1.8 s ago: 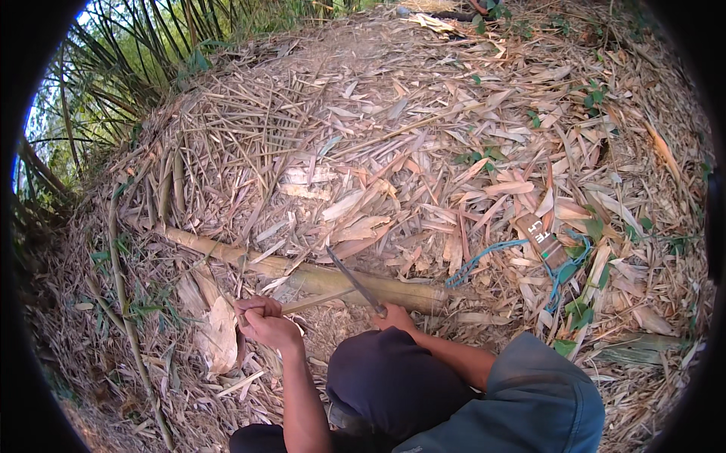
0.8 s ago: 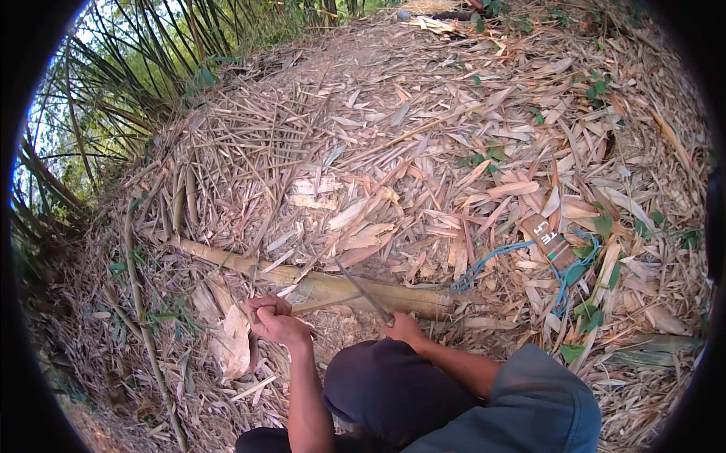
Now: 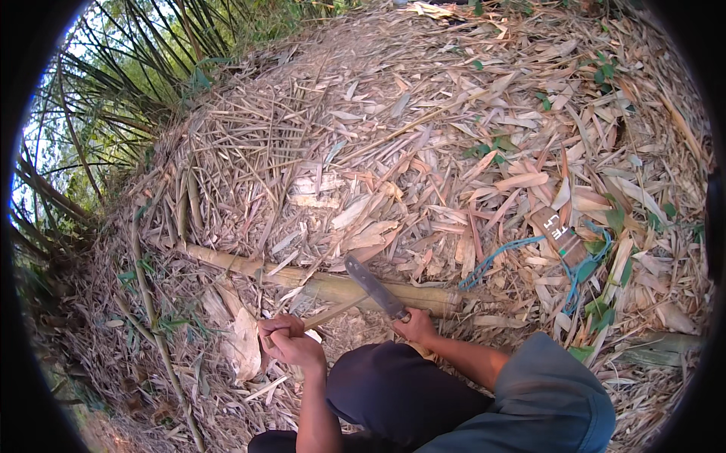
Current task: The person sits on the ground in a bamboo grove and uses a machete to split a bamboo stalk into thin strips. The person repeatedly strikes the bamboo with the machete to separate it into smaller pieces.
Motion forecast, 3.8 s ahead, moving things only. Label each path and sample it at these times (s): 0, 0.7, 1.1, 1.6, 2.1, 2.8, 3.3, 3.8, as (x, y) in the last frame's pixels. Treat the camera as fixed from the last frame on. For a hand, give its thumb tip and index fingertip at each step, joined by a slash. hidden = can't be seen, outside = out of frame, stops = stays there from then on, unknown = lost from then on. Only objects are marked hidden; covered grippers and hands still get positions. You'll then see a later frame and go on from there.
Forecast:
thin bamboo strip: (327, 315) (321, 315) (308, 316) (292, 317) (317, 309) stops
left hand: (282, 328)/(284, 330) (287, 325)/(286, 325) (300, 319)/(301, 317) (296, 310)/(302, 308) (276, 318)/(277, 320) (269, 318)/(270, 320) (267, 326)/(270, 331) (276, 315)/(276, 318)
right hand: (395, 323)/(402, 316) (396, 325)/(402, 317) (397, 318)/(401, 313) (406, 309)/(413, 302) (400, 322)/(406, 314) stops

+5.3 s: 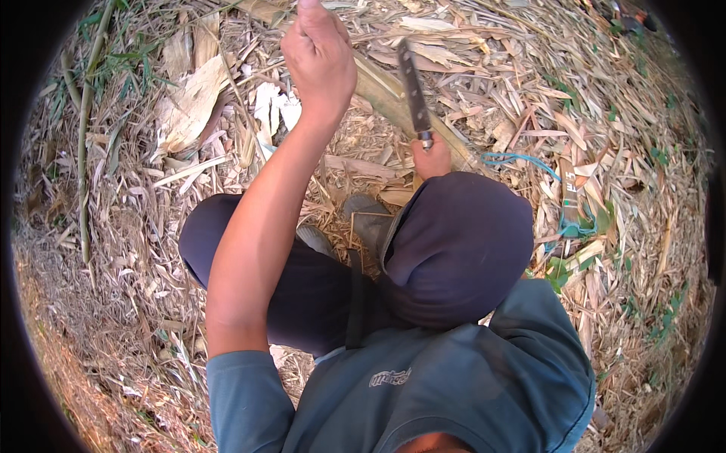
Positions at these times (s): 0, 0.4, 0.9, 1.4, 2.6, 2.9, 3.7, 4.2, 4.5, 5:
machete with holes in the blade: (415, 100) (411, 101) (413, 105) (413, 114) (430, 129) (428, 125) (377, 119) (343, 185) (368, 126) (366, 144)
thin bamboo strip: hidden (382, 63) (386, 62) hidden (357, 48) (344, 60) (379, 153) (384, 146) (370, 149) (378, 155)
left hand: outside/(328, 37) outside/(342, 12) outside/(357, 17) outside/(355, 21) outside/(330, 5) (293, 10)/(302, 26) (351, 204)/(343, 189) (348, 202)/(341, 187) (338, 193)/(333, 188) (353, 189)/(348, 205)
right hand: (417, 139)/(426, 139) (417, 140)/(424, 137) (414, 147)/(422, 143) (427, 152)/(436, 143) (436, 172)/(443, 165) (433, 173)/(440, 166) (411, 167)/(416, 159) (403, 180)/(404, 168) (406, 164)/(408, 159) (409, 172)/(413, 167)

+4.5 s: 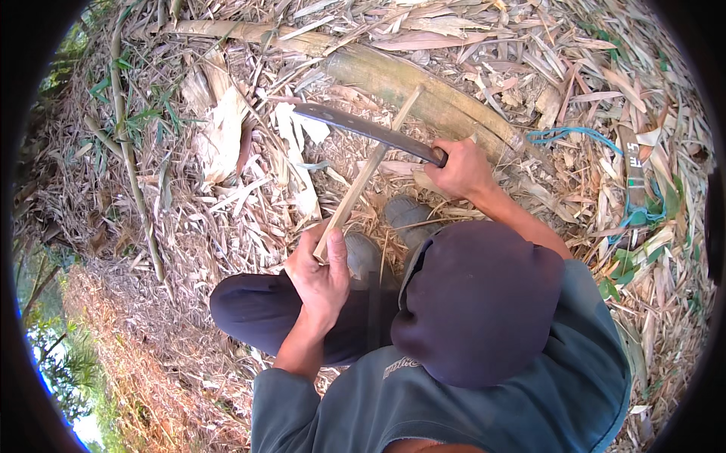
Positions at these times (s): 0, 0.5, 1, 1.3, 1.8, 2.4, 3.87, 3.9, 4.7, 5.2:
machete with holes in the blade: (380, 133) (382, 152) (418, 101) (411, 93) (426, 119) (416, 154) (446, 111) (446, 111) (370, 215) (375, 176)
thin bamboo strip: (366, 173) (377, 177) (378, 161) (355, 150) (356, 168) (394, 180) (352, 162) (357, 167) (392, 175) (391, 167)
left hand: (336, 230)/(335, 222) (348, 226)/(358, 233) (344, 211)/(357, 223) (318, 190)/(330, 209) (332, 206)/(335, 221) (393, 244)/(373, 251) (308, 213)/(314, 217) (317, 215)/(324, 221) (370, 216)/(378, 242) (374, 211)/(382, 237)
right hand: (430, 166)/(433, 158) (435, 175)/(440, 167) (459, 138)/(465, 132) (457, 140)/(462, 134) (471, 155)/(477, 147) (464, 178)/(470, 171) (463, 148)/(472, 146) (462, 149)/(472, 147) (438, 202)/(439, 189) (442, 186)/(444, 174)

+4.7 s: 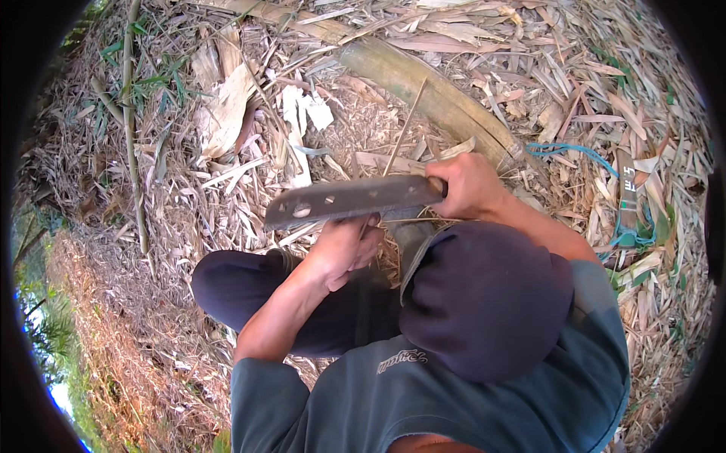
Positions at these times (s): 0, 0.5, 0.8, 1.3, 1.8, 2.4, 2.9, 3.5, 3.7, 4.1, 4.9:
machete with holes in the blade: (365, 196) (375, 159) (404, 114) (416, 105) (428, 109) (397, 138) (400, 127) (398, 125) (395, 156) (441, 99) (444, 113)
thin bamboo strip: (394, 156) (394, 149) (392, 154) (382, 151) (387, 137) (398, 149) (401, 147) (396, 159) (395, 162) stops
left hand: (367, 194)/(371, 221) (371, 190)/(376, 216) (371, 189)/(375, 215) (359, 185)/(364, 210) (362, 177)/(368, 201) (363, 189)/(367, 211) (357, 194)/(371, 207) (377, 193)/(386, 207) stops
right hand: (435, 192)/(437, 179) (440, 176)/(443, 166) (459, 146)/(461, 137) (472, 131)/(475, 126) (470, 146)/(477, 141) (455, 164)/(457, 157) (449, 168)/(459, 158) (455, 166)/(460, 156) (456, 165)/(459, 155) (475, 141)/(481, 134) (469, 150)/(476, 145)

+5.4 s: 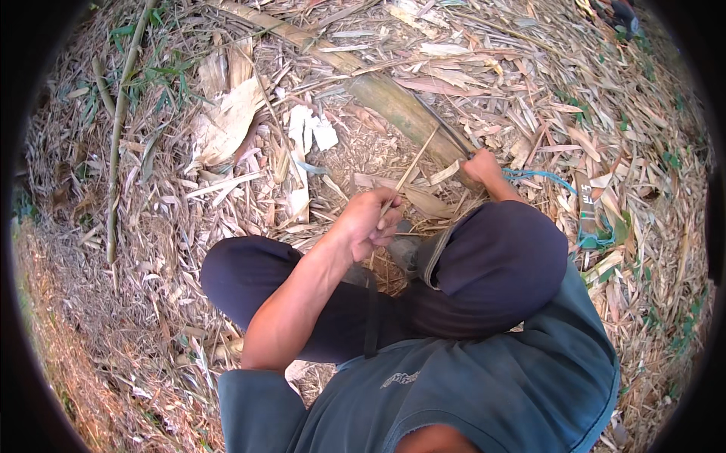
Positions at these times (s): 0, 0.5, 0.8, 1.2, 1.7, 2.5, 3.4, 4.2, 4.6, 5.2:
machete with holes in the blade: (449, 131) (438, 132) (448, 130) (447, 130) (448, 134) (429, 135) (348, 153) (358, 130) (355, 138) (404, 116)
thin bamboo strip: (407, 173) (400, 168) (345, 147) (294, 85) (385, 57) (394, 96) (388, 125) (377, 120) (373, 128) (369, 123)
left hand: (391, 194)/(395, 204) (390, 192)/(397, 205) (340, 179)/(347, 192) (367, 111)/(355, 91) (381, 48)/(394, 45) (347, 100)/(344, 153) (356, 165)/(357, 193) (322, 148)/(349, 185) (326, 156)/(346, 193) (308, 144)/(328, 184)
right hand: (461, 162)/(470, 160) (460, 165)/(468, 163) (465, 166)/(472, 169) (468, 162)/(472, 167) (464, 165)/(469, 167) (437, 146)/(449, 167) (414, 162)/(425, 175) (408, 143)/(421, 162) (404, 144)/(418, 160) (423, 127)/(444, 147)

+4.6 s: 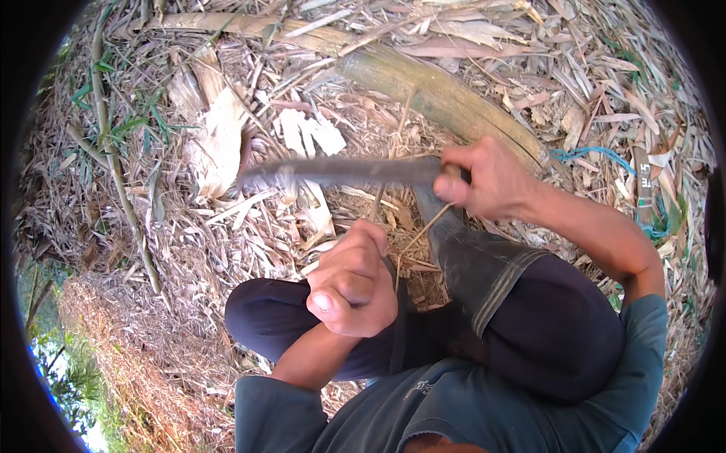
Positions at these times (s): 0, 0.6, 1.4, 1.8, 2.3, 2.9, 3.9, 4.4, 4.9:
machete with holes in the blade: (363, 171) (429, 98) (353, 189) (367, 185) (440, 115) (432, 115) (448, 98) (447, 91) (396, 129)
thin bamboo strip: (380, 193) (372, 184) (361, 203) (372, 203) (346, 197) (368, 191) (355, 190) (319, 174) (323, 169)
left hand: (314, 290)/(357, 299) (284, 277)/(331, 292) (297, 301)/(323, 291) (347, 309)/(358, 298) (273, 336)/(303, 318) (295, 299)/(318, 292) (285, 270)/(308, 268) (247, 221)/(268, 222) (268, 208)/(257, 223)
right hand: (432, 185)/(455, 179) (456, 116)/(486, 131) (416, 212)/(447, 199) (430, 180)/(463, 175) (476, 128)/(505, 143) (462, 131)/(492, 144) (474, 116)/(499, 131) (481, 106)/(503, 129) (447, 148)/(477, 159)

